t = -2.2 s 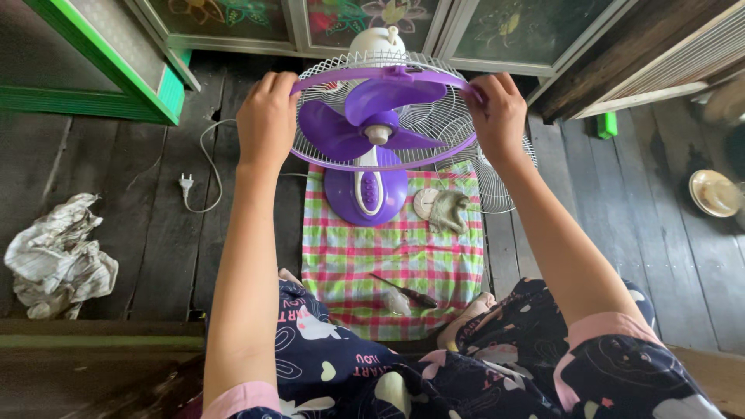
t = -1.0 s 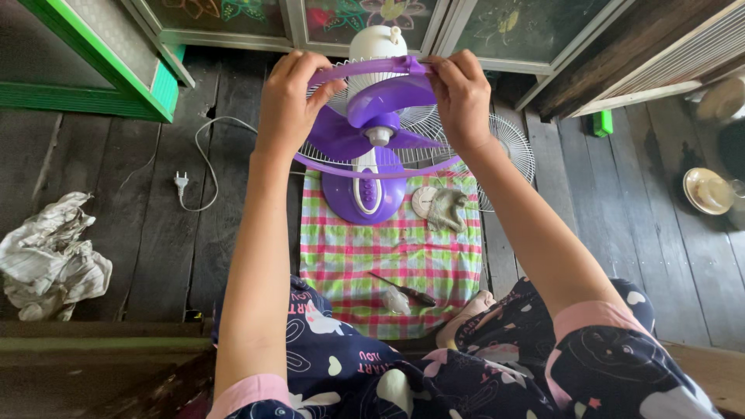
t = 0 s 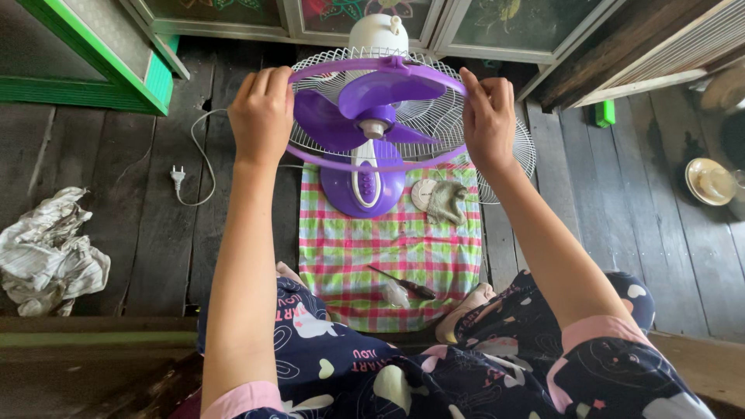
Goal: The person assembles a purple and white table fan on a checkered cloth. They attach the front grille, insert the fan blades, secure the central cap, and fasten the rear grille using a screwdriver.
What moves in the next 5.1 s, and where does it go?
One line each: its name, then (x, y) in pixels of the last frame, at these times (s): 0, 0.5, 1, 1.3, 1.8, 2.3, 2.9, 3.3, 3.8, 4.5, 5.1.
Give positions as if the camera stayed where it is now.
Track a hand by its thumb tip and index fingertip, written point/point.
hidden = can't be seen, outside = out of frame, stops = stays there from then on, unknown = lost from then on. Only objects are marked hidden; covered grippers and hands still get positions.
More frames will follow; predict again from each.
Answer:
purple plastic fan grille ring: (375, 115) (376, 113) (370, 114) (377, 116) (383, 121) (394, 121) (401, 131) (405, 133) (405, 134) (396, 128) (392, 126)
left hand: (287, 84)/(288, 72) (282, 86)/(281, 78) (266, 106)/(262, 107) (274, 119)/(272, 123) (290, 138)/(291, 141) (319, 154)/(313, 152) (371, 170)/(369, 163) (367, 168)/(367, 163) (357, 165)/(352, 157) (329, 156)/(326, 153) (283, 132)/(281, 136)
right hand: (468, 93)/(463, 70) (474, 101)/(472, 87) (465, 135)/(475, 135) (456, 145)/(463, 144) (434, 155)/(436, 155) (426, 159)/(429, 160) stops

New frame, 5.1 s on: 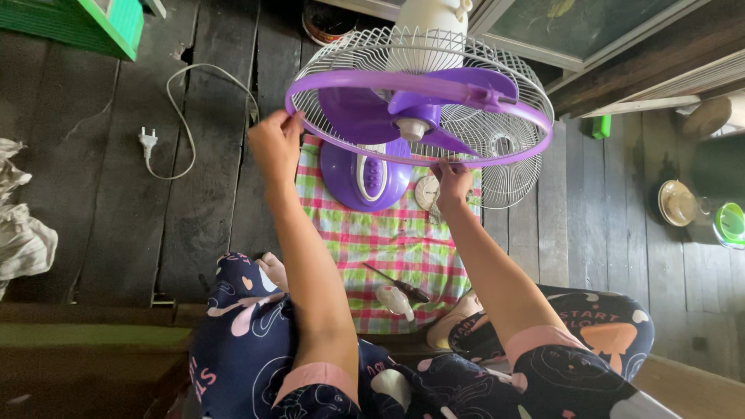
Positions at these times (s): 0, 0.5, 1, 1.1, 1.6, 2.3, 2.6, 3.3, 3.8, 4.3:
purple plastic fan grille ring: (418, 120) (416, 105) (428, 105) (427, 107) (424, 106) (423, 112) (421, 110) (424, 122) stops
left hand: (301, 113)/(296, 117) (297, 70)/(297, 60) (325, 57)/(321, 46) (331, 56)/(329, 40) (365, 51)/(357, 39) (384, 62)/(387, 43) (382, 62)/(380, 37) (373, 72)/(382, 39) (355, 72)/(370, 39) (357, 71)/(372, 42)
right hand: (443, 160)/(441, 161) (470, 156)/(468, 158) (535, 108)/(541, 101) (535, 100)/(541, 86) (496, 71)/(503, 43) (487, 63)/(491, 31) (494, 63)/(498, 31) (529, 107)/(536, 83) (516, 115)/(525, 110) (519, 121)/(522, 114)

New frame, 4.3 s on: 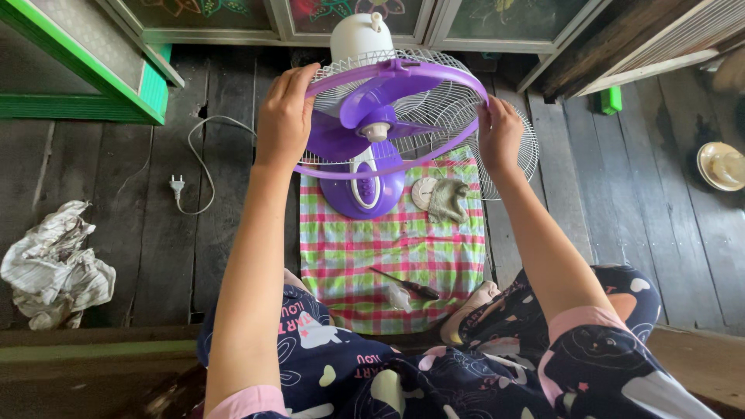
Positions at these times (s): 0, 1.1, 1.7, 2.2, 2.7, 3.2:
purple plastic fan grille ring: (382, 120) (380, 125) (379, 130) (381, 134) (389, 142) (392, 150)
left hand: (310, 91)/(314, 65) (287, 148)/(283, 135) (346, 171)/(341, 165) (363, 172)/(359, 165) (370, 165)/(366, 161) (365, 170)/(362, 163)
right hand: (481, 105)/(482, 98) (469, 131)/(475, 129) (443, 142)/(441, 145) (438, 144)/(436, 147) stops

